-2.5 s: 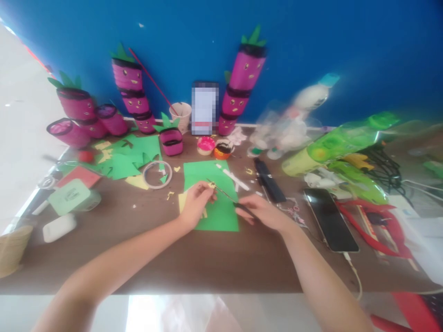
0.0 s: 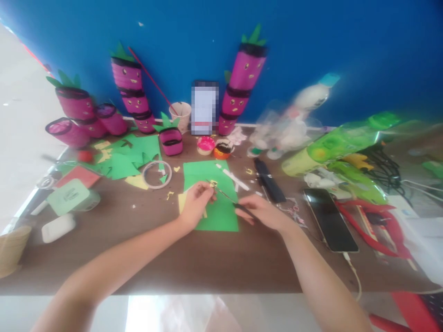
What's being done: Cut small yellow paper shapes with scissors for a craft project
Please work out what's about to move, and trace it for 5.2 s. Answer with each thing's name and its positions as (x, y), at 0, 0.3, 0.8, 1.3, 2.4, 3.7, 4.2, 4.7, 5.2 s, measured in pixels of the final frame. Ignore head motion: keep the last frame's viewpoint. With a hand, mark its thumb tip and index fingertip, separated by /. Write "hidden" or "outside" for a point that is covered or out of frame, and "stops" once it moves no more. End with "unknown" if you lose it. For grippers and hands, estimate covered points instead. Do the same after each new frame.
black-handled scissors: (234, 203) (234, 203) (234, 203) (236, 204) (235, 195) (236, 195) (240, 190) (236, 197) (233, 204)
small yellow paper cutout: (213, 184) (213, 183) (213, 184) (214, 186) (216, 179) (201, 179) stops
tiny yellow paper scrap: hidden hidden hidden hidden hidden (227, 205) (228, 203) (213, 185) (216, 187)
left hand: (213, 190)/(211, 191) (212, 188)/(211, 190) (212, 189)/(211, 192) (213, 191)/(211, 192) (215, 191)/(214, 194) (225, 210)/(228, 212) (225, 208)/(227, 211) (214, 190)/(213, 192) (216, 193)/(215, 195)
right hand: (232, 210)/(251, 220) (232, 208)/(250, 219) (232, 209)/(251, 220) (235, 210)/(256, 222) (235, 204)/(245, 214) (227, 207)/(233, 208) (226, 205)/(232, 203) (233, 207)/(251, 212) (229, 214)/(251, 214)

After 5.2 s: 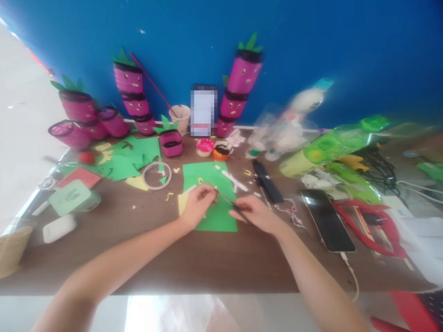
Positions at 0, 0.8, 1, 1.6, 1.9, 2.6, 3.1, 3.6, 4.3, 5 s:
black-handled scissors: (232, 205) (232, 204) (232, 204) (232, 205) (232, 204) (233, 204) (235, 204) (233, 201) (236, 192) (229, 191)
tiny yellow paper scrap: (215, 188) (217, 189) (217, 190) (217, 190) (217, 190) (217, 190) (216, 192) (220, 193) (193, 244) (193, 244)
pale yellow paper sheet: (183, 203) (183, 203) (183, 203) (183, 203) (183, 203) (183, 203) (183, 203) (183, 203) (183, 203) (191, 198)
left hand: (215, 193)/(214, 196) (216, 194)/(216, 197) (217, 194)/(217, 197) (217, 194)/(216, 197) (217, 194)/(216, 197) (216, 195)/(215, 197) (214, 195)/(214, 196) (216, 192)/(217, 194) (221, 200)/(225, 202) (193, 168)/(196, 168)
right hand: (228, 214)/(249, 214) (227, 213)/(249, 218) (227, 213)/(249, 219) (228, 212)/(248, 219) (229, 212)/(249, 219) (230, 212)/(251, 219) (232, 213)/(253, 217) (228, 211)/(248, 212) (224, 201)/(227, 200) (230, 199)/(235, 205)

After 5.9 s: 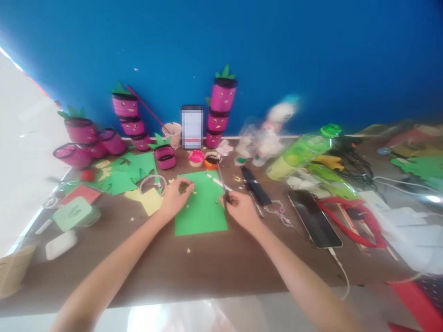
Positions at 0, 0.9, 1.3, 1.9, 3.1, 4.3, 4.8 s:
black-handled scissors: (226, 192) (218, 205) (218, 205) (217, 206) (215, 205) stops
small yellow paper cutout: (194, 192) (200, 188) (200, 187) (200, 187) (205, 192) stops
left hand: (194, 186)/(191, 186) (199, 188)/(194, 183) (200, 188)/(196, 188) (199, 188)/(196, 187) (203, 195)/(201, 191) stops
right hand: (219, 201)/(222, 204) (216, 212)/(231, 221) (217, 211)/(229, 221) (214, 216)/(230, 221) (212, 211)/(226, 223) (213, 210)/(219, 223) (213, 210)/(218, 221)

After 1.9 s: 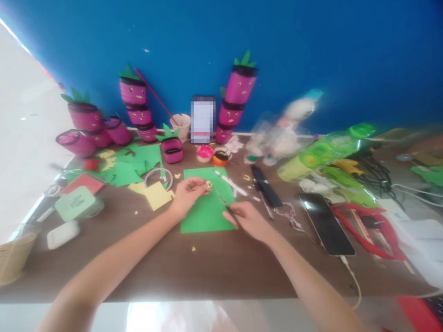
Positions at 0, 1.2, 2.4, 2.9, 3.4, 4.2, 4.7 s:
left hand: (207, 185)/(204, 183) (212, 193)/(209, 189) stops
right hand: (222, 216)/(239, 222) (221, 210)/(235, 223) (222, 209)/(227, 223) (222, 209)/(226, 221) (221, 209)/(227, 222) stops

